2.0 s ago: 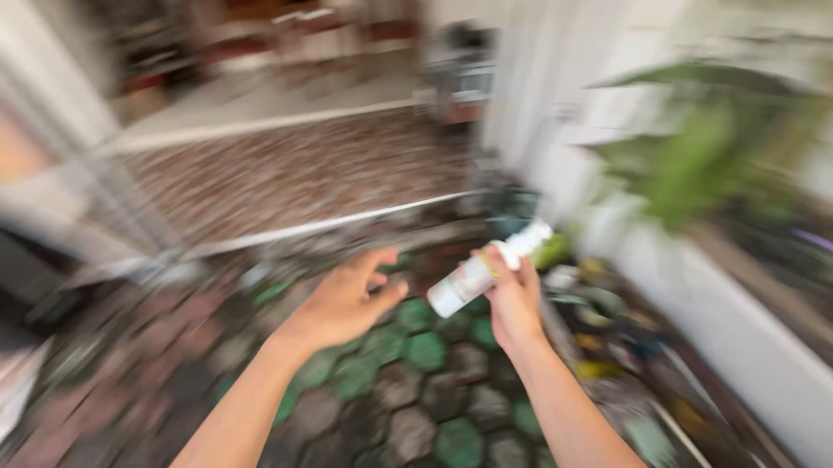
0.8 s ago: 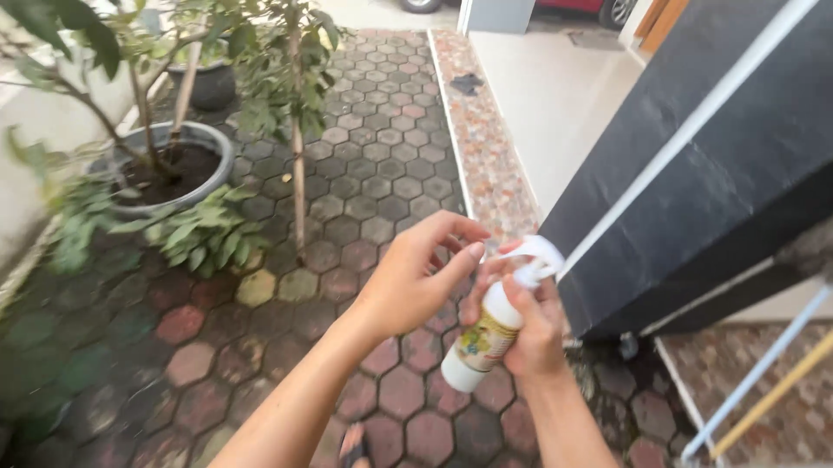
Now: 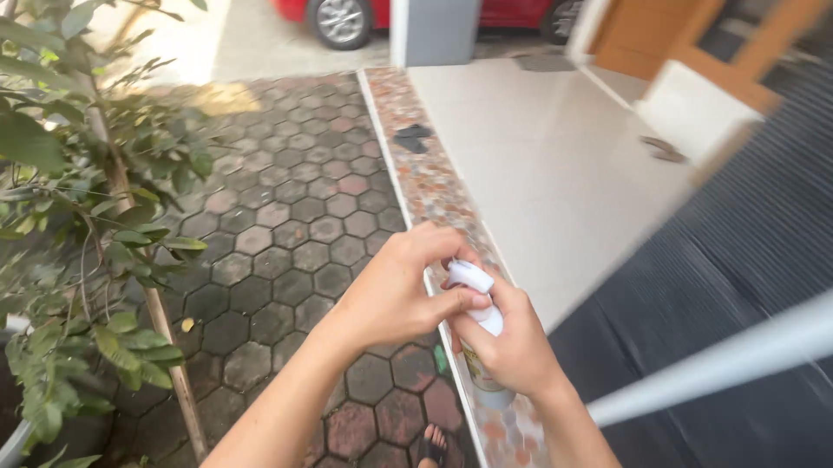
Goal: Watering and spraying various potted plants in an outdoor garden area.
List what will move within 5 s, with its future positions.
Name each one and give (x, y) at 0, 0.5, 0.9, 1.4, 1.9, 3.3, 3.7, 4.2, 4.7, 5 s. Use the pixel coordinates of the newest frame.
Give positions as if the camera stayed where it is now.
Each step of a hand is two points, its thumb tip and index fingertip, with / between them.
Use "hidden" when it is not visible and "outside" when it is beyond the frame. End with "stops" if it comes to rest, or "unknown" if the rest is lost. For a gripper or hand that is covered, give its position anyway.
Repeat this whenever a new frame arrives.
white spray bottle: (480, 330) (428, 156) (380, 124) (365, 138) (282, 136) (15, 78) outside outside outside outside
left hand: (474, 305)/(471, 275) (416, 131)/(426, 121) (316, 85)/(332, 85) (317, 104)/(304, 84) (279, 175)/(282, 184) outside outside outside outside outside
right hand: (456, 317)/(447, 292) (416, 154)/(405, 133) (367, 109)/(362, 102) (331, 139)/(334, 137) (271, 128)/(259, 128) outside outside outside outside outside

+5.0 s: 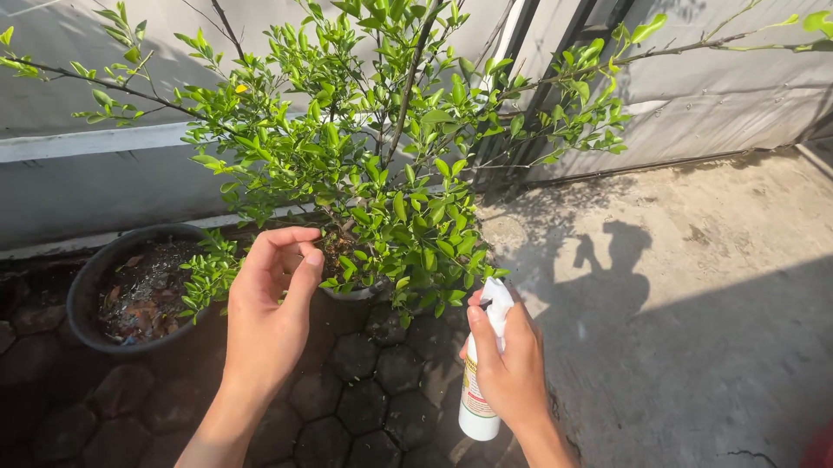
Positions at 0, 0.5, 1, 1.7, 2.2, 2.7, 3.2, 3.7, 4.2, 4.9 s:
white spray bottle: (483, 364) (494, 359) (603, 338) (551, 320) outside (482, 286) (396, 290) (342, 193) (297, 193) (491, 157)
left hand: (317, 261)/(318, 237) (328, 267)/(310, 221) (338, 266)/(324, 216) (322, 266)/(334, 231) (356, 303)/(391, 238) (328, 354)/(352, 294) (267, 273)/(291, 251) (231, 171)/(246, 170) (260, 150)/(270, 147) (217, 98)/(229, 95)
right hand: (473, 316)/(472, 309) (488, 312)/(486, 300) (632, 284)/(628, 273) (550, 241)/(548, 229) outside (464, 218)/(471, 236) (367, 243)/(371, 245) (335, 146)/(345, 151) (295, 155)/(299, 152) (502, 89)/(512, 108)

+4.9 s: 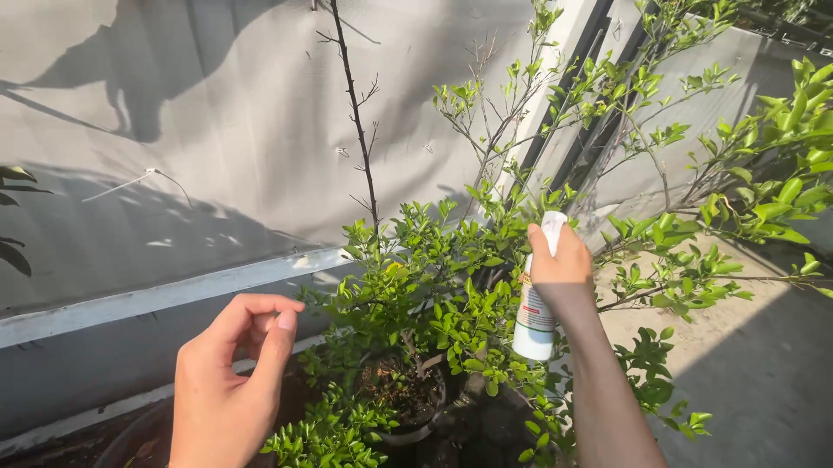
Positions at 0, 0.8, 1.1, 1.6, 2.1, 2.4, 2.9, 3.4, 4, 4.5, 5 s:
white spray bottle: (540, 290) (540, 222) (560, 204) (579, 181) (557, 209) (563, 228) (605, 216) (604, 213) (596, 185) (594, 176) (539, 288)
left hand: (290, 327)/(301, 319) (486, 177)/(487, 139) (519, 147)/(515, 81) (522, 152)/(509, 58) (510, 144)/(497, 56) (505, 139)/(490, 57) (519, 146)/(510, 65) (526, 144)/(522, 99) (530, 148)/(525, 118) (529, 154)/(522, 125) (534, 158)/(532, 119)
right hand: (535, 229)/(540, 240) (538, 164)/(539, 177) (588, 145)/(577, 163) (603, 117)/(585, 132) (563, 142)/(553, 169) (555, 164)/(547, 190) (639, 159)/(640, 169) (641, 155)/(633, 168) (636, 133)/(626, 145) (634, 125)/(628, 135) (537, 226)/(534, 228)

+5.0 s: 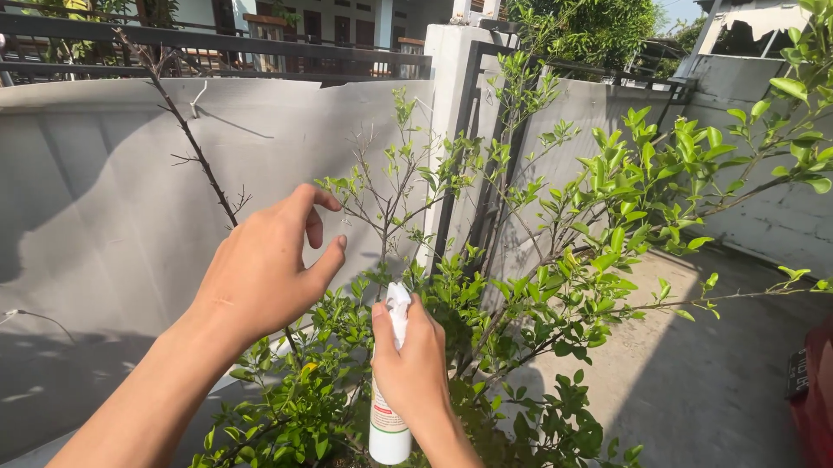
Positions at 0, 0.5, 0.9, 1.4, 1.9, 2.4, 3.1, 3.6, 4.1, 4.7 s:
white spray bottle: (392, 377) (386, 412) (375, 356) (386, 354) (393, 357) (395, 307) (415, 289) (433, 285) (440, 273) (415, 279)
left hand: (332, 250)/(327, 212) (319, 318)/(325, 294) (369, 428)/(343, 354) (383, 407)/(366, 320) (335, 320)/(321, 282) (305, 256)/(295, 219) (318, 266)/(307, 227) (297, 243)/(287, 202) (297, 245)/(291, 210) (271, 254)/(278, 233)
right hand: (377, 311)/(381, 312) (367, 373)/(366, 345) (375, 299)/(381, 283) (388, 299)/(393, 273) (399, 296)/(395, 291) (394, 251)/(405, 252) (424, 236)/(435, 253) (438, 230)/(452, 236) (441, 220)/(448, 232) (414, 227)/(423, 236)

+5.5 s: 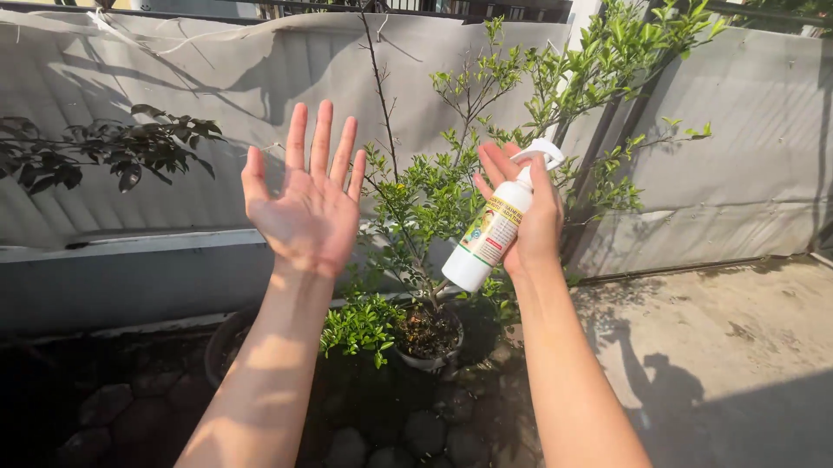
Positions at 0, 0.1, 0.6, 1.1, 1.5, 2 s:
white spray bottle: (497, 222) (489, 237) (477, 268) (520, 286) (527, 297) (546, 302)
left hand: (253, 144)/(303, 103) (239, 156)/(291, 112) (226, 193)/(285, 141) (273, 196)/(326, 148) (290, 203)/(339, 155) (328, 203)/(372, 156)
right hand: (542, 154)/(512, 142) (529, 175)/(498, 156) (522, 208)/(488, 176) (572, 230)/(535, 194) (583, 243)/(548, 206) (600, 255)/(571, 221)

